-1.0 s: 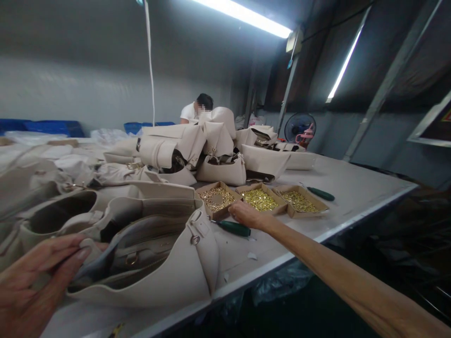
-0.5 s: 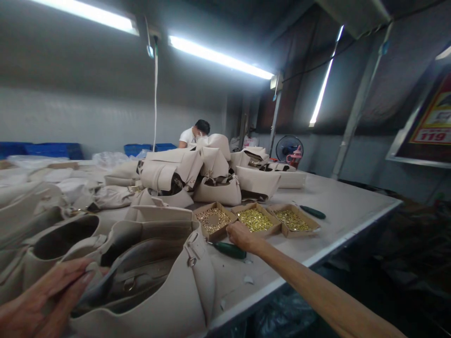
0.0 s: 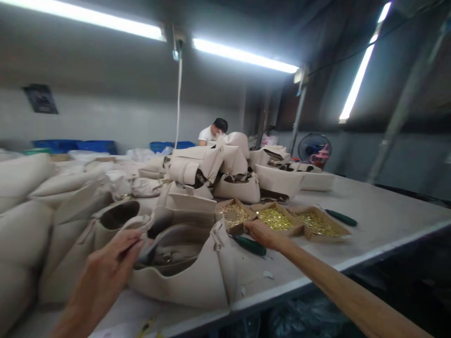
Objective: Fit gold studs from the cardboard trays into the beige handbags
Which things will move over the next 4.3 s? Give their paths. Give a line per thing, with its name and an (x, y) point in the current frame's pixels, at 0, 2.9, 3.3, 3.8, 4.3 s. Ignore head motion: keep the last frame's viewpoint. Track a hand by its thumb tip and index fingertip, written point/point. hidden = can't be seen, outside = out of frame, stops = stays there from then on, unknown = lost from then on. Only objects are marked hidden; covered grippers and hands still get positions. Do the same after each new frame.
beige handbag with gold buckle strap: (180, 253) (179, 259) (181, 261) (190, 252) (188, 258)
right hand: (246, 229)/(247, 233) (154, 252)/(152, 253) (162, 249)/(159, 253) (162, 231)/(162, 233) (163, 232)/(162, 236)

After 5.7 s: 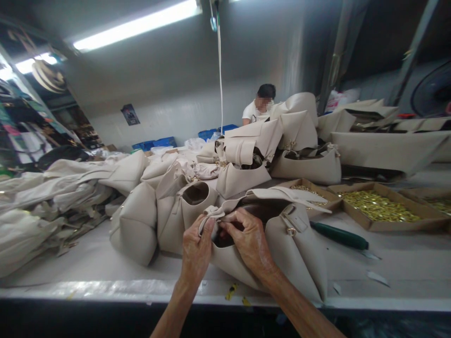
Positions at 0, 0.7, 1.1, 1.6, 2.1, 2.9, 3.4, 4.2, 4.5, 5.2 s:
beige handbag with gold buckle strap: (261, 248) (262, 247) (263, 243) (263, 241) (262, 237) (261, 234) (260, 235) (252, 322) (262, 330) outside
small gold stud: (221, 222) (221, 223) (221, 217) (222, 212) (223, 207) hidden hidden hidden hidden hidden
left hand: (213, 218)/(218, 213) (215, 219)/(219, 215) (216, 217)/(219, 213) (216, 211)/(215, 208) (222, 204)/(221, 207) (220, 204)/(219, 208) (218, 203)/(217, 209) (239, 204)/(240, 209) (256, 203)/(257, 208) (272, 235)/(271, 248)
right hand: (223, 221)/(224, 229) (222, 220)/(226, 225) (222, 216)/(228, 219) (225, 213)/(228, 217) (225, 207)/(229, 208) (226, 204)/(230, 209) (230, 204)/(235, 208) (343, 243)/(326, 227) unknown

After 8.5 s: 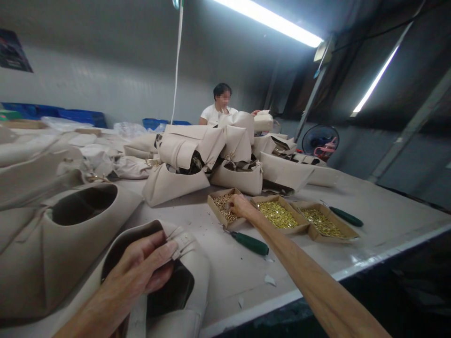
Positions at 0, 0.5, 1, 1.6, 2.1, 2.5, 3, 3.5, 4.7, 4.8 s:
beige handbag with gold buckle strap: hidden hidden (144, 314) outside outside outside outside outside outside outside
small gold stud: hidden hidden hidden hidden (216, 256) (218, 250) (193, 248) (191, 251) (190, 248) (191, 247)
right hand: (226, 210)/(229, 209) (226, 211)/(228, 207) (227, 208)/(228, 206) (221, 259)/(218, 262) (221, 256)/(217, 258) (219, 250)/(218, 253) (196, 248)/(197, 253) (192, 250)/(195, 258) (188, 244)/(190, 233) (192, 243)/(190, 236)

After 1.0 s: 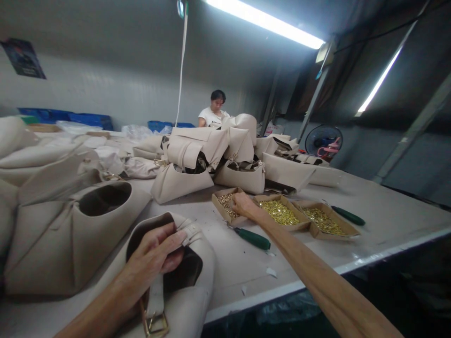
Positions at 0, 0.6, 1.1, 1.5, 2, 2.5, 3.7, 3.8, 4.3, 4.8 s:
beige handbag with gold buckle strap: (162, 286) (150, 336) (153, 337) (156, 320) (152, 327) (153, 328) (149, 331) (150, 329) (149, 327) outside
small gold stud: hidden hidden (220, 248) (222, 242) (201, 236) (199, 239) (198, 235) (200, 235) (188, 231) (195, 228)
left hand: (194, 231)/(188, 240) (197, 239)/(187, 248) (195, 238)/(187, 248) (197, 236)/(191, 244) (202, 245)/(199, 247) (198, 245)/(199, 243) (195, 243)/(198, 243) (194, 243)/(198, 242) (192, 239)/(190, 245) (191, 240)/(186, 247)
right hand: (230, 206)/(232, 204) (225, 252)/(223, 254) (225, 249)/(221, 251) (224, 243)/(222, 246) (204, 236)/(205, 240) (200, 238)/(203, 244) (197, 231)/(198, 223) (201, 231)/(199, 226) (190, 230)/(196, 231) (192, 222)/(199, 229)

